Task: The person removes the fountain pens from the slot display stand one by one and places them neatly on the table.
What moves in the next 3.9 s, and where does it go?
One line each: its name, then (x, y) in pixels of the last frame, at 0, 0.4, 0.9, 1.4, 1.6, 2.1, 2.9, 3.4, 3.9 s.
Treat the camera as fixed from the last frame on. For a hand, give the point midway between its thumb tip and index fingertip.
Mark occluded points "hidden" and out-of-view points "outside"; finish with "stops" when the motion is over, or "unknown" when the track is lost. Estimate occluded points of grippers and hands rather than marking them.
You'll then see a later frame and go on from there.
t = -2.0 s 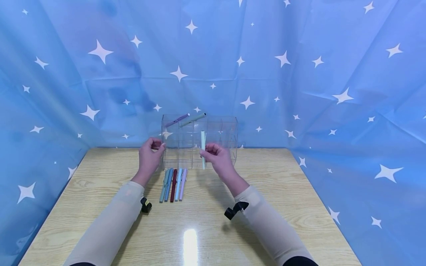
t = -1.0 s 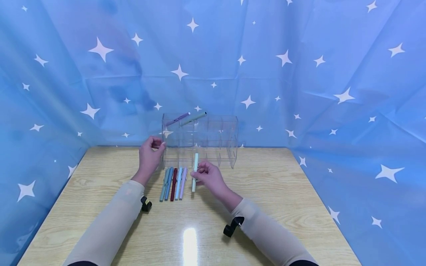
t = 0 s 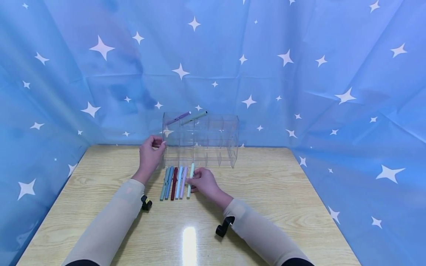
right hand: (194, 179) (193, 178) (193, 178) (192, 178) (193, 178) (198, 171) (208, 139) (210, 119) (204, 116)

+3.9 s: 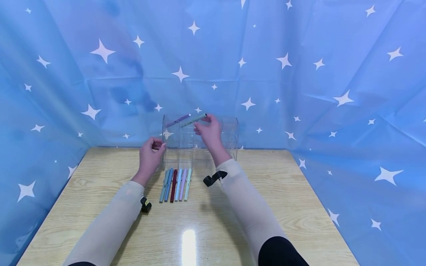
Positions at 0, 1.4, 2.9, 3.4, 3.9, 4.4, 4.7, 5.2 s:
gray-green fountain pen: (194, 120) (194, 120) (208, 120) (205, 132) (202, 144) (199, 157) (198, 164) (196, 177)
right hand: (203, 118) (197, 118) (211, 116) (207, 130) (204, 143) (202, 157) (202, 162) (200, 173)

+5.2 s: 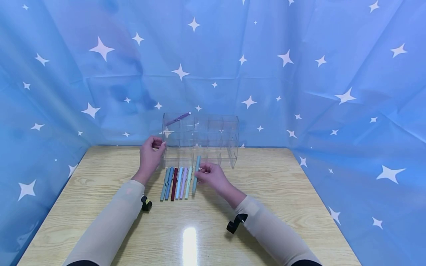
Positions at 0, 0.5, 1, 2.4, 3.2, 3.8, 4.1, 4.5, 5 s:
gray-green fountain pen: (196, 175) (196, 182) stops
right hand: (200, 171) (200, 178) (199, 180) (196, 181) (197, 181) (198, 180) (199, 180) (202, 173) (200, 152)

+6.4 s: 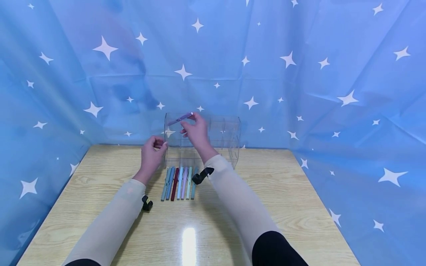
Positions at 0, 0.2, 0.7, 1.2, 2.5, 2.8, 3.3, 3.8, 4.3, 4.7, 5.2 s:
purple fountain pen: (180, 119) (180, 119) (180, 118) (180, 118) (194, 113) (194, 117) (195, 126) (197, 136) (197, 146) (199, 152) (203, 161)
right hand: (188, 118) (187, 117) (184, 117) (184, 116) (198, 110) (197, 112) (196, 121) (199, 130) (201, 139) (203, 145) (206, 154)

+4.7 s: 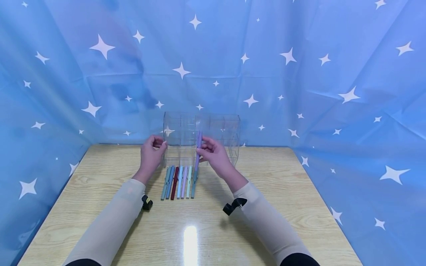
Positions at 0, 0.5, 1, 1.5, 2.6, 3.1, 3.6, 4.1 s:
purple fountain pen: (198, 151) (202, 159) (203, 167) (203, 175) (202, 183) stops
right hand: (203, 144) (206, 153) (206, 161) (206, 166) (205, 174) stops

